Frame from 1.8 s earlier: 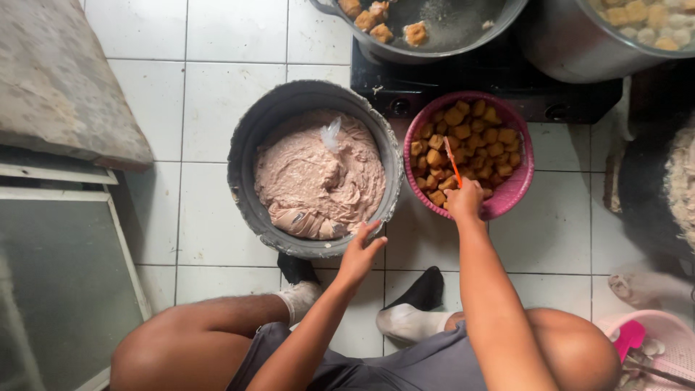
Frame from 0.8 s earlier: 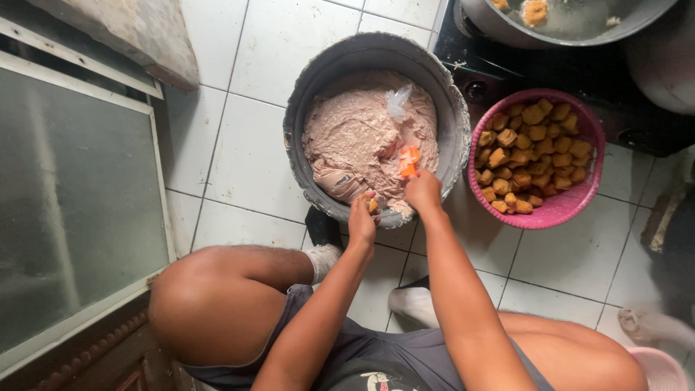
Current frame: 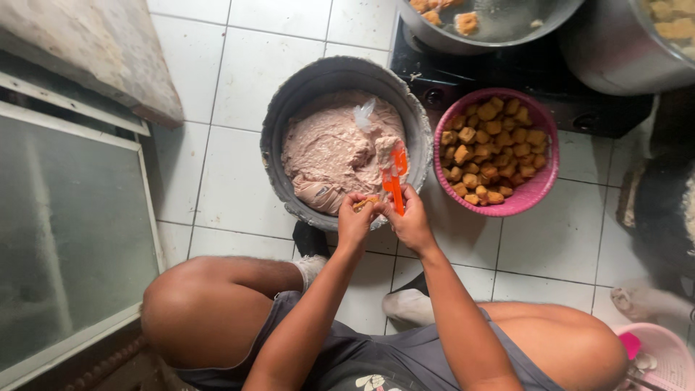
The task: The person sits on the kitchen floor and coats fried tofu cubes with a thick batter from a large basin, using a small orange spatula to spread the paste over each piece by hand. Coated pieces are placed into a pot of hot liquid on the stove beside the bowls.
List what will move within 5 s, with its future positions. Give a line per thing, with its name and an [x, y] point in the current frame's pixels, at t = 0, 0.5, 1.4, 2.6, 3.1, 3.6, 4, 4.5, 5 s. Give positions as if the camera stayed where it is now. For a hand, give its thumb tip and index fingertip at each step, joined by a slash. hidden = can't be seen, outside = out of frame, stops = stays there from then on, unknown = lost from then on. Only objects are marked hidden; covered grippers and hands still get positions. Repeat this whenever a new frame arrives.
orange spatula: [396, 179] [407, 194] [422, 183] [474, 190] [513, 146] [387, 144] [495, 159] [426, 146] [399, 176]
fried tofu cube: [367, 203] [371, 181] [394, 186] [420, 67] hidden hidden hidden hidden hidden
fried tofu cube: hidden hidden hidden hidden hidden hidden hidden [380, 173] [312, 181]
left hand: [376, 203]/[367, 198] [371, 181]/[369, 181] [389, 205]/[386, 169] [401, 81]/[419, 84] [244, 219]/[242, 208] [301, 257]/[300, 252] [290, 249]/[290, 244] [281, 193]/[269, 162] [312, 184]/[319, 170]
right hand: [381, 201]/[388, 197] [414, 208]/[400, 218] [431, 203]/[433, 197] [478, 223]/[466, 216] [493, 155]/[482, 157] [392, 162]/[394, 159] [463, 174]/[476, 172] [385, 184]/[391, 175] [395, 192]/[393, 186]

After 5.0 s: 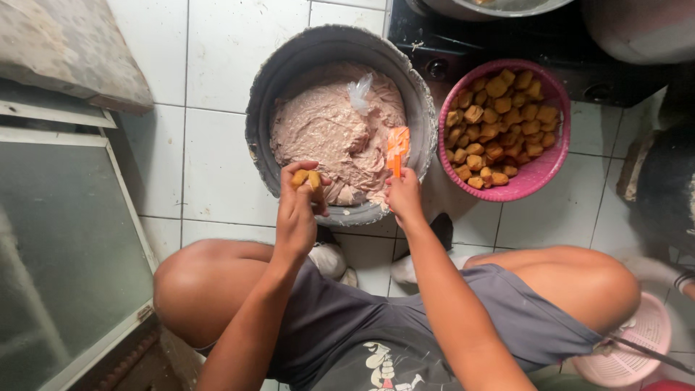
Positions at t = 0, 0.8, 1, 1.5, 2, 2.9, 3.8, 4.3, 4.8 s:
orange spatula: [397, 155] [387, 156] [431, 151] [449, 163] [441, 168] [455, 184] [456, 176] [517, 163] [473, 144]
fried tofu cube: [306, 178] [342, 173] [406, 188] [419, 199] [404, 162] [412, 176] [381, 159] hidden hidden
left hand: [307, 182]/[313, 165] [345, 170]/[346, 164] [411, 186]/[406, 182] [417, 201]/[422, 197] [402, 164]/[401, 152] [422, 196]/[414, 154] [386, 165]/[385, 157] [435, 66]/[429, 45] [381, 204]/[387, 196]
right hand: [393, 173]/[391, 166] [397, 165]/[386, 173] [410, 190]/[419, 179] [440, 197]/[437, 193] [457, 192]/[440, 192] [472, 201]/[480, 191] [467, 199]/[440, 204] [508, 180]/[491, 180] [462, 168]/[473, 158]

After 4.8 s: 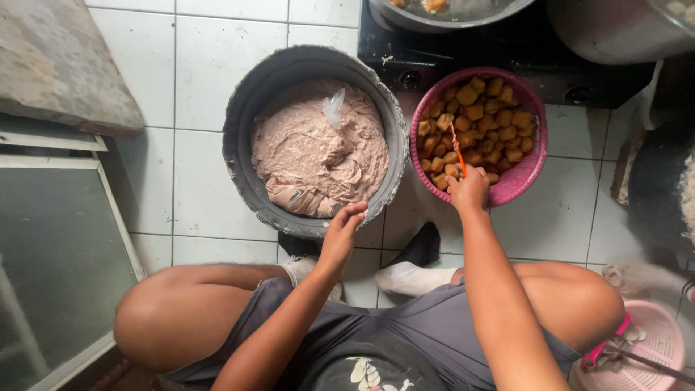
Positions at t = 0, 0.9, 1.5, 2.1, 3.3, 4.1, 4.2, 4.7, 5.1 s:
orange spatula: [457, 152] [376, 163] [359, 190] [379, 191] [379, 194] [364, 193] [389, 192] [475, 181] [508, 156]
fried tofu cube: hidden [305, 197] [314, 191] [344, 210] [332, 189] [323, 185] [324, 173] hidden hidden
left hand: [361, 215]/[367, 207] [301, 199]/[301, 179] [308, 194]/[307, 192] [339, 195]/[339, 205] [337, 195]/[326, 169] [323, 197]/[305, 152] [325, 188]/[315, 162] [384, 67]/[376, 41] [342, 180]/[346, 163]
right hand: [448, 176]/[458, 166] [387, 183]/[384, 173] [368, 196]/[358, 197] [370, 212]/[374, 208] [399, 207]/[406, 194] [384, 206]/[379, 209] [403, 204]/[386, 214] [479, 202]/[459, 202] [480, 162]/[483, 169]

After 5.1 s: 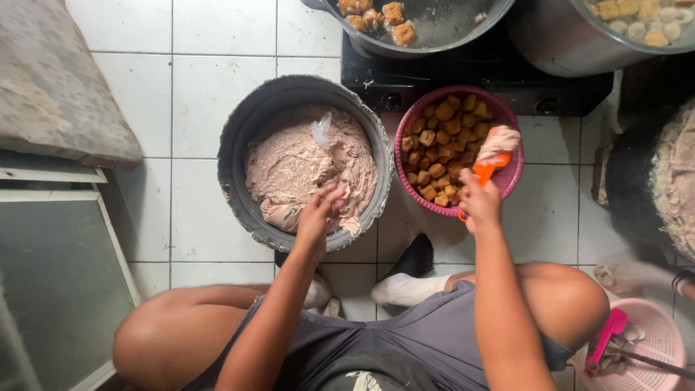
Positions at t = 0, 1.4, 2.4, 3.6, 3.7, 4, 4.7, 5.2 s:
orange spatula: [488, 166] [391, 183] [389, 198] [369, 219] [370, 221] [366, 227] [378, 217] [451, 207]
fried tofu cube: hidden [363, 211] [355, 201] [337, 196] [338, 198] [338, 207] [326, 198] hidden
left hand: [333, 198]/[336, 182] [354, 212]/[359, 217] [350, 207]/[349, 177] [326, 208]/[336, 168] [331, 213]/[333, 171] [342, 224]/[322, 174] [332, 213]/[303, 174] [347, 110]/[343, 94]
right hand: [463, 174]/[466, 180] [370, 208]/[369, 211] [401, 213]/[402, 213] [383, 232]/[387, 223] [386, 235]/[388, 227] [384, 240]/[386, 232] [393, 227]/[370, 250] [460, 216]/[433, 228]

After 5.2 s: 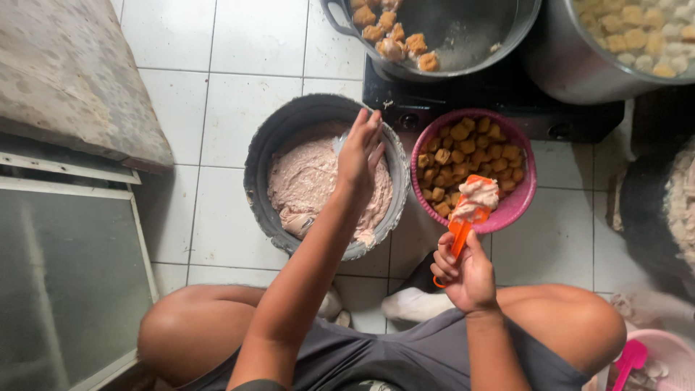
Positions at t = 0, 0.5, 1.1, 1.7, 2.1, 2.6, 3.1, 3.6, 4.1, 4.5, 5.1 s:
orange spatula: [466, 222] [478, 185] [452, 181] [380, 200] [366, 211] [401, 197] [400, 225] [405, 210] [404, 213] [385, 220] [431, 213]
fried tofu cube: hidden hidden [431, 195] [337, 236] [338, 229] [380, 229] [365, 203] [371, 203] [373, 210] [326, 194] hidden
left hand: [369, 128]/[366, 113] [361, 234]/[365, 219] [401, 224]/[402, 213] [333, 234]/[341, 224] [338, 224]/[339, 219] [375, 224]/[376, 221] [358, 199]/[362, 203] [363, 210]/[350, 181] [375, 223]/[362, 191] [318, 196]/[325, 191] [370, 93]/[375, 87]
right hand: [474, 232]/[447, 241] [457, 207]/[461, 201] [430, 203]/[429, 194] [376, 209]/[378, 200] [367, 211]/[359, 216] [391, 222]/[390, 219] [410, 232]/[393, 245] [417, 227]/[420, 222] [411, 230]/[419, 219] [396, 226]/[381, 236] [428, 233]/[412, 234]

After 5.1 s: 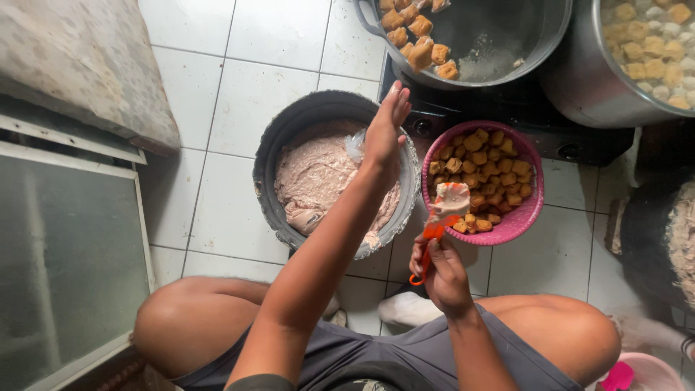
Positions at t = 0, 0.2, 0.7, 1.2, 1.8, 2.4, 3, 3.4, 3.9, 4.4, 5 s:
orange spatula: [441, 222] [479, 220] [488, 207] [482, 203] [414, 214] [419, 212] [398, 221] [412, 219] [409, 232] [389, 240] [441, 223]
fried tofu cube: hidden hidden hidden [444, 213] [379, 239] [384, 249] [380, 228] [384, 224] [370, 224] [370, 215] [387, 195]
left hand: [394, 96]/[397, 90] [370, 131]/[379, 120] [330, 222]/[343, 216] [367, 230]/[378, 222] [378, 245]/[389, 221] [384, 242]/[388, 242] [381, 240]/[378, 207] [387, 255]/[374, 196] [382, 226]/[381, 215] [363, 220]/[369, 203] [386, 193]/[387, 190]
right hand: [437, 241]/[420, 240] [457, 238]/[458, 237] [466, 219]/[479, 220] [449, 219]/[465, 222] [384, 246]/[394, 237] [392, 238]/[398, 232] [409, 237]/[402, 238] [417, 235]/[423, 228] [413, 245]/[422, 240] [406, 256]/[413, 247] [449, 244]/[439, 246]

